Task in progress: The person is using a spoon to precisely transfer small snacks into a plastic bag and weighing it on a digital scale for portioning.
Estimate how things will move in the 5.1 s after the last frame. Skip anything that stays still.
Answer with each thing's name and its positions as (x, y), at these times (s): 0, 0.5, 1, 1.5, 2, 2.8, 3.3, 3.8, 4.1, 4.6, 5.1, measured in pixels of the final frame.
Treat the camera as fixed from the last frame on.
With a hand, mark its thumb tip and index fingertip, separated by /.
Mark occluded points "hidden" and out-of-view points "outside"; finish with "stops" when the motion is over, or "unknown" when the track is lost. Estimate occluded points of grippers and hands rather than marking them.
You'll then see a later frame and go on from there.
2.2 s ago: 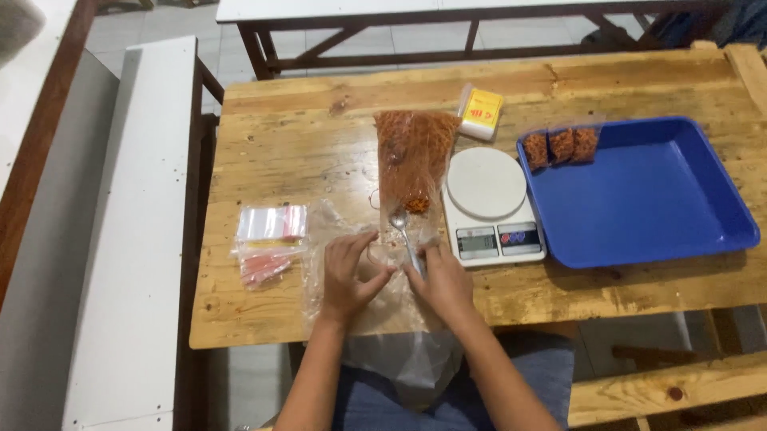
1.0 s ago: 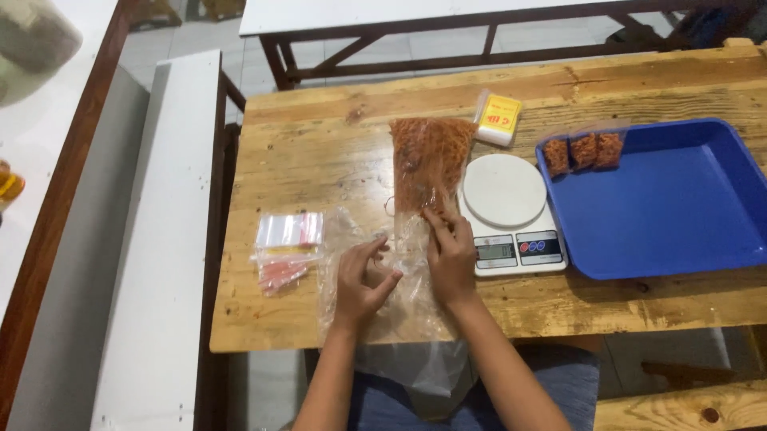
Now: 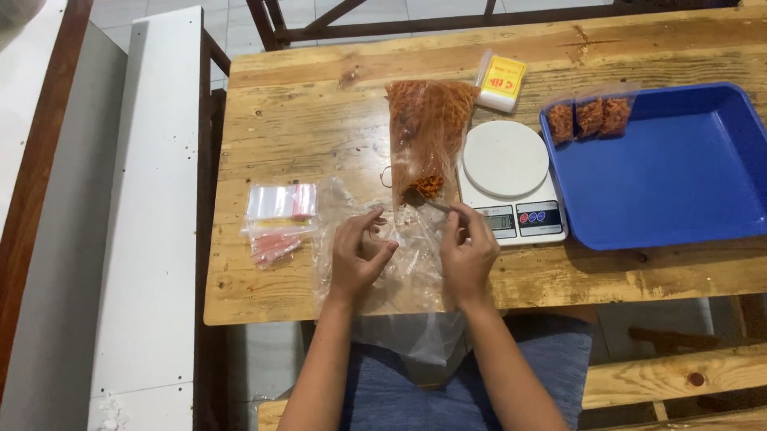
metal spoon: (436, 206) (435, 219) (454, 223) (436, 241) (452, 222) (447, 217) (434, 208) (455, 230) (432, 237) (457, 220) (444, 219)
right hand: (447, 217)/(444, 210) (450, 229)/(444, 222) (485, 238)/(473, 231) (467, 255)/(457, 250) (475, 238)/(467, 230) (463, 234)/(458, 226) (447, 222)/(439, 217) (492, 242)/(477, 239) (463, 258)/(451, 253) (477, 231)/(471, 225) (463, 229)/(458, 226)

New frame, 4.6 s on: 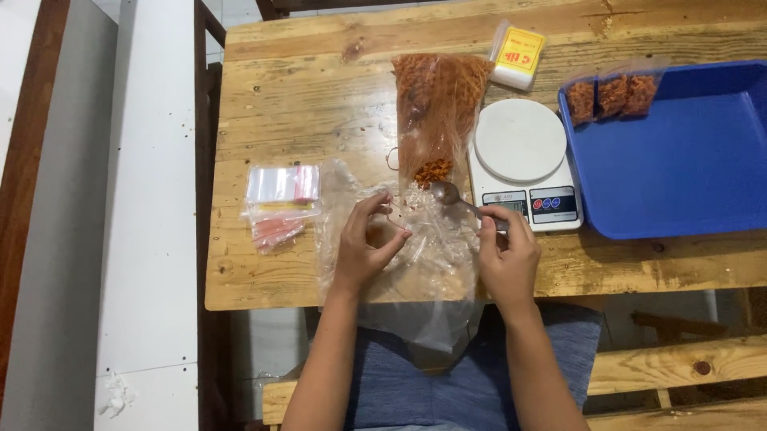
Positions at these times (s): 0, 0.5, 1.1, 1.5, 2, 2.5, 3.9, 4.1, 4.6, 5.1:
metal spoon: (467, 207) (454, 206) (465, 219) (440, 230) (452, 207) (454, 207) (456, 206) (465, 218) (454, 224) (436, 201)
right hand: (489, 219)/(483, 212) (473, 217)/(468, 214) (498, 233)/(486, 232) (460, 250)/(456, 246) (467, 218)/(468, 216) (483, 213)/(478, 213) (480, 218)/(475, 217) (499, 231)/(493, 229) (475, 245)/(476, 245) (451, 214)/(450, 213)

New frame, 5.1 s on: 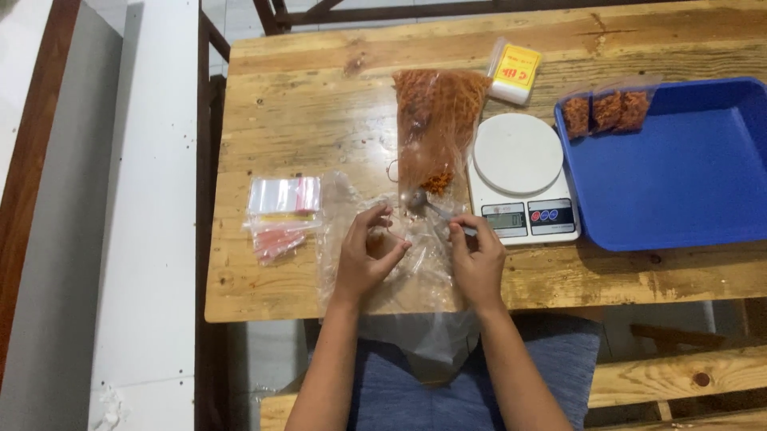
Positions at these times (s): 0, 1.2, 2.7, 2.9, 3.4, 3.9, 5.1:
metal spoon: (436, 212) (437, 241) (440, 243) (457, 231) (443, 235) (456, 211) (447, 198)
right hand: (451, 225)/(450, 224) (456, 266)/(454, 265) (460, 277)/(458, 272) (476, 249)/(473, 251) (462, 254)/(460, 255) (474, 228)/(470, 229) (443, 198)/(443, 200)

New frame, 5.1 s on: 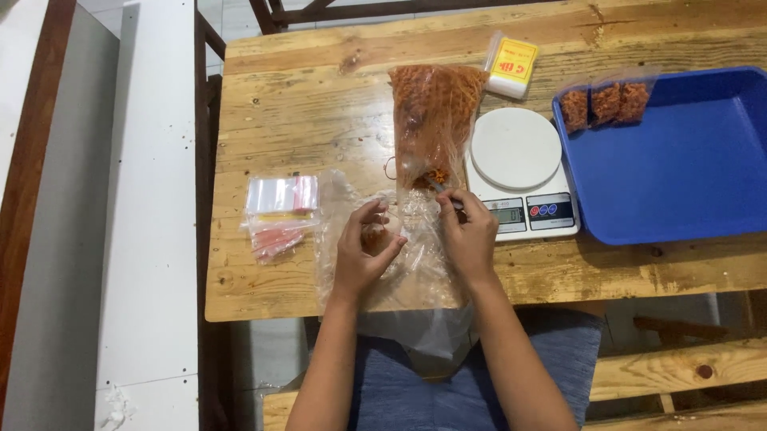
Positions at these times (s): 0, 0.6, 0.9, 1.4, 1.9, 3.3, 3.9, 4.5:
metal spoon: (445, 195) (452, 198) (449, 199) (441, 203) (431, 192) (450, 232) (431, 211) (458, 228)
right hand: (440, 195)/(440, 198) (470, 210)/(465, 215) (460, 218)/(458, 220) (443, 218)/(441, 220) (442, 209)/(434, 211) (473, 268)/(470, 266) (444, 227)/(437, 231) (491, 251)/(478, 257)

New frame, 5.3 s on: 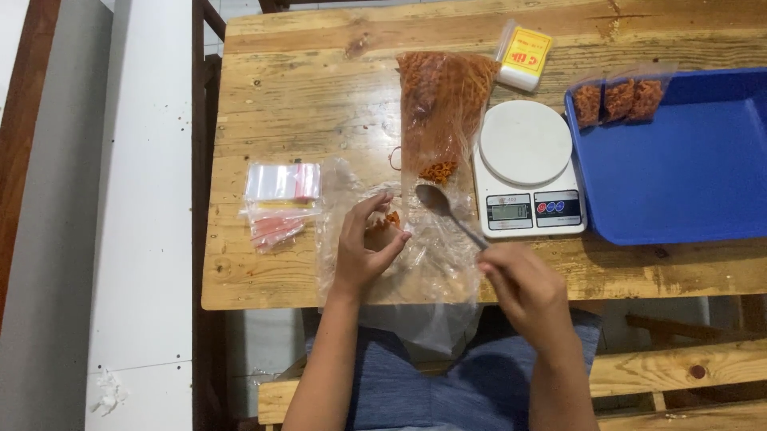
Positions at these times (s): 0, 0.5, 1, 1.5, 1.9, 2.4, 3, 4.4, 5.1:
metal spoon: (458, 221) (445, 202) (434, 203) (464, 219) (454, 235) (436, 235) (437, 232) (461, 215) (469, 218)
left hand: (412, 235)/(385, 193) (413, 235)/(383, 182) (414, 237)/(377, 180) (411, 236)/(367, 181) (411, 238)/(375, 184) (413, 242)/(380, 186) (410, 238)/(367, 183) (411, 235)/(379, 189) (409, 235)/(372, 183)
right hand: (479, 264)/(475, 260) (448, 223)/(447, 222) (451, 221)/(442, 225) (500, 243)/(485, 249) (489, 249)/(476, 258) (450, 257)/(443, 248) (460, 252)/(450, 250) (483, 233)/(477, 231) (490, 238)/(483, 237)

